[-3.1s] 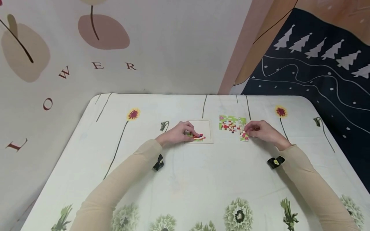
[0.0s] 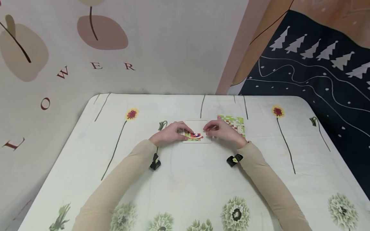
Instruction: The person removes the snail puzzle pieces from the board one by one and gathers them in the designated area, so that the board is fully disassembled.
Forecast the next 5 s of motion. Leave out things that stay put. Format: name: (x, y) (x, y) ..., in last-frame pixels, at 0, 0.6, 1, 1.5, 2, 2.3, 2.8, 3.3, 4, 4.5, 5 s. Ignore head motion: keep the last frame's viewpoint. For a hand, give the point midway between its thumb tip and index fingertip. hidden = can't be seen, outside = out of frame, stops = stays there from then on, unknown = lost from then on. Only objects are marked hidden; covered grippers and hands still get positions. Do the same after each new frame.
puzzle piece with red and purple snail shell: (197, 137) (197, 137) (196, 137) (196, 137) (197, 136) (200, 135) (209, 134) (218, 133) (226, 133) (230, 133) (231, 136)
right hand: (201, 132) (195, 135) (194, 136) (194, 135) (195, 133) (199, 132) (208, 131) (216, 130) (224, 129) (228, 130) (229, 132)

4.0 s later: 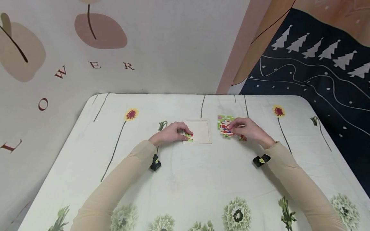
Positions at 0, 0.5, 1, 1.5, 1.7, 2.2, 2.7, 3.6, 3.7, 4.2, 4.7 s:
left hand: (185, 137) (185, 137) (185, 137) (185, 137) (185, 137) (185, 137) (185, 137) (179, 131) stops
right hand: (225, 129) (229, 130) (230, 132) (229, 133) (228, 133) (229, 131) (224, 131) (205, 131) (203, 132) (194, 132) (188, 132)

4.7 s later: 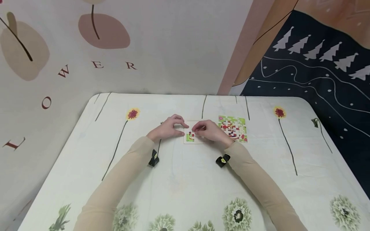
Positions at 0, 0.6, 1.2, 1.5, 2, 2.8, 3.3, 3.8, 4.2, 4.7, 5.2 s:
green and yellow corner puzzle piece: (190, 137) (190, 137) (190, 137) (190, 137) (191, 137) (199, 137) (204, 137) (211, 135) (217, 135) (221, 134) (222, 135)
right hand: (189, 132) (187, 134) (187, 133) (187, 133) (187, 133) (196, 134) (201, 132) (209, 130) (215, 130) (219, 130) (220, 130)

